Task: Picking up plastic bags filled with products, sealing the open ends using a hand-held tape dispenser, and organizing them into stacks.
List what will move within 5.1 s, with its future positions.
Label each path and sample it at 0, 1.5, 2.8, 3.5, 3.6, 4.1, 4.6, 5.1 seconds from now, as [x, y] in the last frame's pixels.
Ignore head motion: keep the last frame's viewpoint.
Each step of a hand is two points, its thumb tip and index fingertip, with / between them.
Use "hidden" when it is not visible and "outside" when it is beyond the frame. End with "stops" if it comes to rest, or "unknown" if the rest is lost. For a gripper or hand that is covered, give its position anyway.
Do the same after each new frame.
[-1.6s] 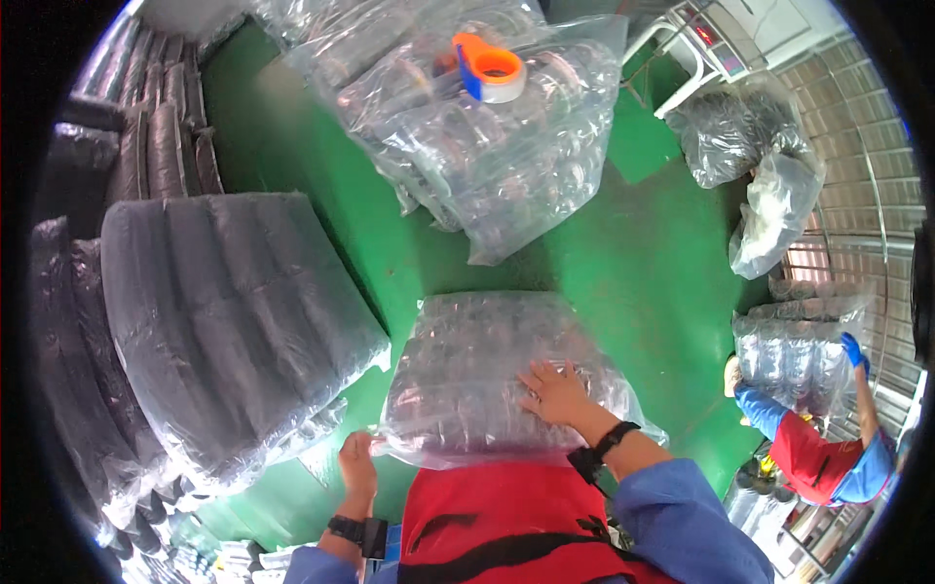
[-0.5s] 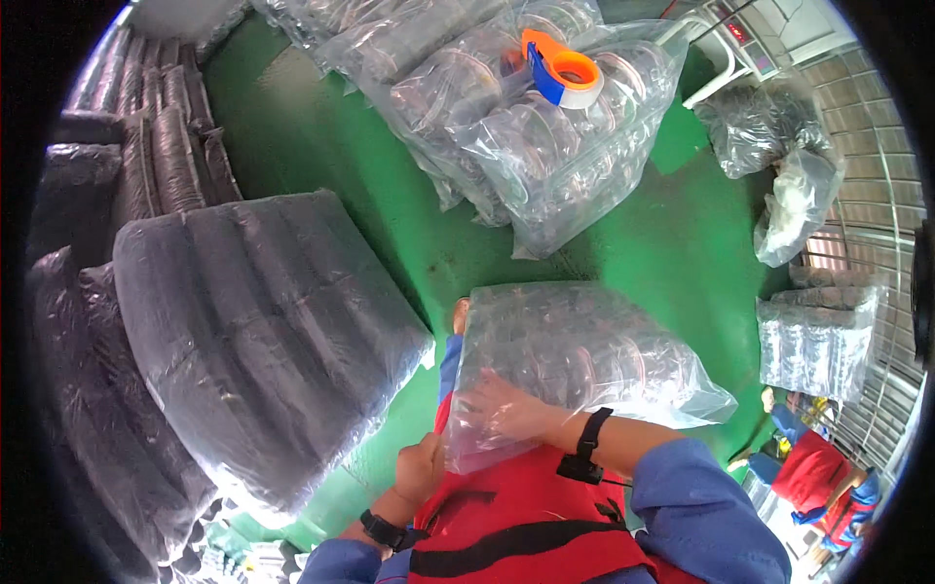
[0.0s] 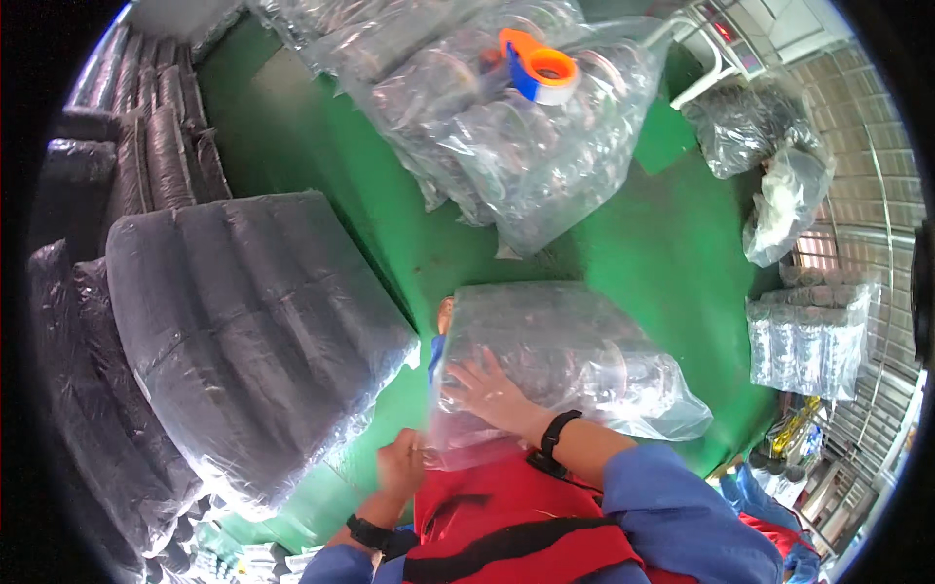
clear plastic bag of products: [555, 372] [562, 332] [541, 324] [531, 316] [528, 318] [549, 318] [557, 335] [569, 336]
left hand: [418, 439]/[420, 440] [533, 385]/[552, 341] [529, 350]/[534, 302] [428, 337]/[419, 294] [412, 352]/[413, 318] [517, 359]/[544, 330] [508, 382]/[537, 367] [504, 381]/[537, 375]
right hand: [466, 404]/[446, 387] [665, 368]/[675, 354] [576, 368]/[569, 359] [574, 357]/[569, 356] [574, 356]/[570, 356] [573, 371]/[564, 359] [598, 380]/[587, 360] [678, 358]/[683, 341]

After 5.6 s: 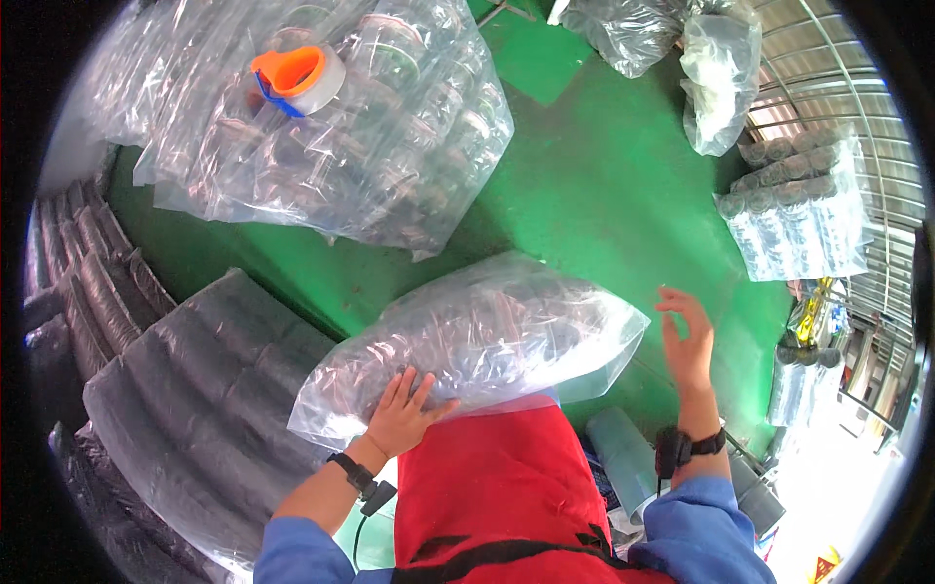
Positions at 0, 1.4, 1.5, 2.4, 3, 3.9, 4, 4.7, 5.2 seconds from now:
clear plastic bag of products: [470, 343] [449, 321] [450, 324] [468, 339] [459, 342] [424, 248] [412, 235] [415, 261] [449, 285]
orange and blue tape dispenser: [298, 79] [422, 251] [446, 296] [514, 401] [549, 431] [465, 433] [458, 425] [340, 450] [438, 395]
left hand: [424, 412]/[455, 400] [431, 389]/[449, 361] [438, 403]/[448, 367] [409, 404]/[433, 388] [362, 454]/[389, 436] [356, 358]/[326, 287] [347, 334]/[316, 264] [304, 389]/[318, 402] [323, 292]/[314, 279]
right hand: [656, 322]/[649, 320] [433, 273]/[437, 278] [447, 309]/[453, 322] [498, 418]/[518, 421] [523, 451]/[548, 451] [442, 476]/[471, 474] [433, 471]/[463, 469] [359, 519]/[388, 488] [418, 411]/[447, 408]

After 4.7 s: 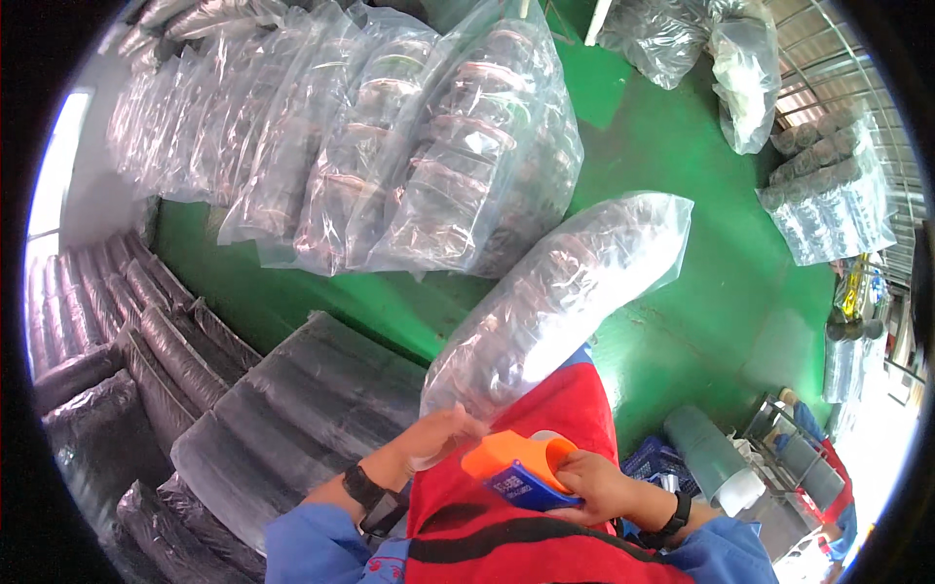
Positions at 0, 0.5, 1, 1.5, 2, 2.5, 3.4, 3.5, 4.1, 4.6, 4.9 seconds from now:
clear plastic bag of products: [552, 304] [561, 315] [564, 318] [558, 306] [555, 294] [549, 302] [549, 302] [556, 296] [602, 241] [603, 261] [605, 263]
orange and blue tape dispenser: [523, 469] [563, 411] [624, 402] [603, 337] [574, 334] [500, 455] [579, 338] [580, 336] [764, 154] [778, 169] [771, 161]
left hand: [479, 425]/[490, 434] [447, 333]/[433, 321] [457, 427]/[455, 431] [464, 423]/[456, 427] [500, 418]/[479, 386] [428, 476]/[457, 458] [484, 394]/[458, 385] [505, 396]/[479, 379] [524, 291]/[509, 271] [644, 225]/[646, 205] [656, 235]/[658, 220]
right hand: [541, 521]/[560, 491] [548, 427]/[568, 420] [607, 433]/[635, 432] [626, 382]/[644, 354] [609, 374]/[625, 339] [537, 487]/[543, 437] [603, 360]/[598, 323] [604, 358]/[599, 323] [796, 183]/[792, 162] [810, 197]/[812, 181] [805, 189]/[808, 172]

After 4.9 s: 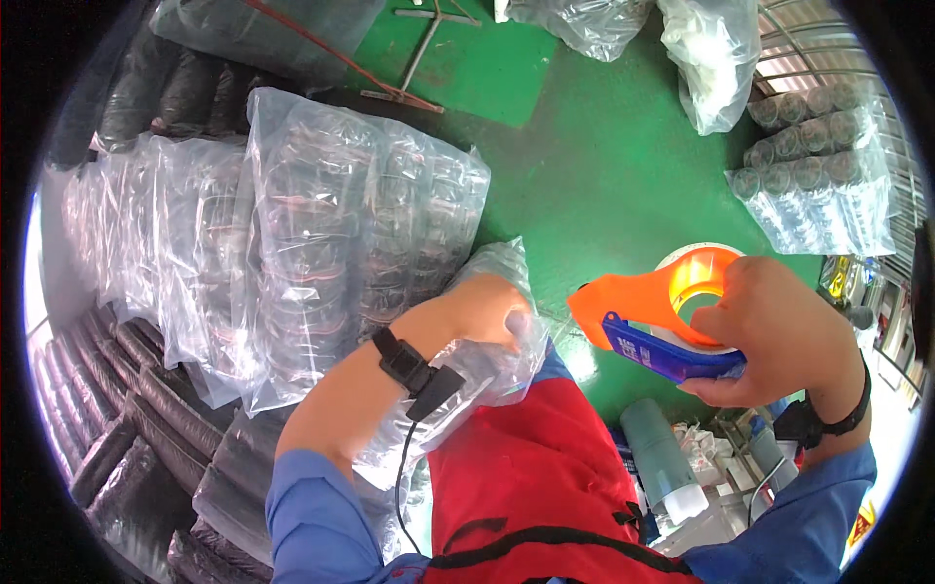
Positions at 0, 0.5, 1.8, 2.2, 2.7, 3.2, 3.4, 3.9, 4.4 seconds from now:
clear plastic bag of products: [470, 358] [471, 344] [459, 349] [433, 334] [439, 325] [435, 365] stops
orange and blue tape dispenser: [660, 317] [653, 315] [592, 266] [600, 287] [649, 294] [496, 491] [452, 525] [483, 420] [502, 424]
left hand: [511, 348]/[524, 319] [525, 362]/[527, 334] [463, 313]/[478, 270] [531, 349]/[534, 310] [542, 345]/[523, 319] [437, 461]/[459, 452] [397, 499]/[420, 504] [381, 466]/[376, 463] [424, 431]/[405, 415]
right hand: [701, 383]/[729, 342] [694, 379]/[717, 333] [611, 291]/[617, 256] [605, 341]/[623, 314] [615, 330]/[632, 314] [523, 544]/[542, 520] [479, 558]/[487, 529] [508, 449]/[498, 411] [534, 453]/[537, 422]

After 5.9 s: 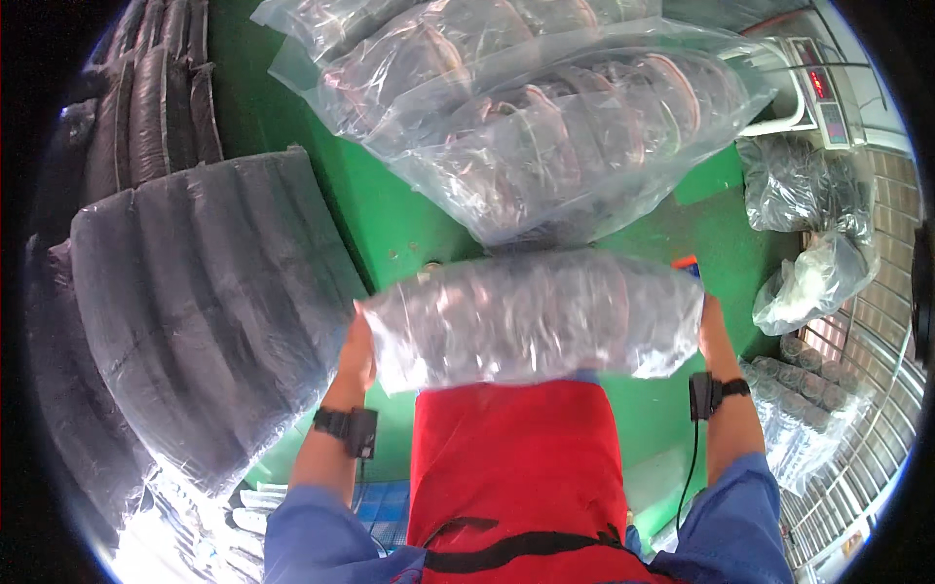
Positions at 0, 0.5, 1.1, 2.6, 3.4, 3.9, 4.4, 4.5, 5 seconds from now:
clear plastic bag of products: [533, 318] [534, 362] [375, 383] [244, 164] stops
orange and blue tape dispenser: [688, 272] [680, 336] hidden [486, 7] outside stops
clear plastic bag of products: [577, 146] [577, 146] [577, 146] [577, 146] [575, 158] [584, 251] [604, 281] [603, 284] [611, 301]
left hand: [354, 305]/[384, 304] [419, 356]/[434, 366] [239, 355]/[260, 349] [382, 268]/[360, 199] [400, 160]/[403, 150] [376, 308]/[369, 305] [421, 377]/[414, 389] [406, 386]/[394, 395] [412, 398]/[390, 433]
right hand: [693, 293]/[681, 298] [672, 353]/[673, 363] [550, 342]/[545, 356] [460, 58]/[504, 37] [686, 64]/[684, 68] [757, 198]/[746, 208] [786, 315]/[777, 297] [785, 329]/[784, 320] [687, 371]/[684, 330]

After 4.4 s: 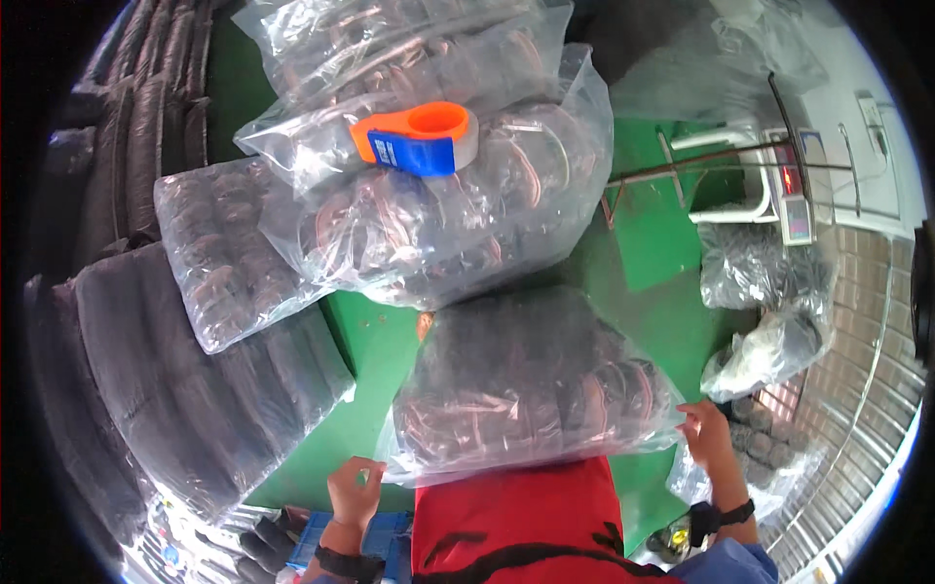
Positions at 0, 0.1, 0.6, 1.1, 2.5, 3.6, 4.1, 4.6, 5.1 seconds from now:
clear plastic bag of products: [529, 391] [527, 395] [535, 408] [524, 395] [531, 395] [517, 367] [534, 370] stops
left hand: [380, 465]/[375, 472] [369, 470]/[361, 475] [374, 476]/[359, 498] [344, 479]/[347, 479] [513, 450]/[534, 412] [508, 413]/[522, 372] [519, 399]/[520, 347] [489, 422]/[486, 381] [427, 420]/[414, 383]
right hand: [686, 429]/[680, 414] [685, 439]/[683, 433] [582, 472]/[578, 445] [546, 400]/[557, 395] [592, 431]/[580, 421] [563, 345]/[547, 308] [579, 430]/[576, 427] [560, 412]/[557, 414] [559, 415]/[553, 415]

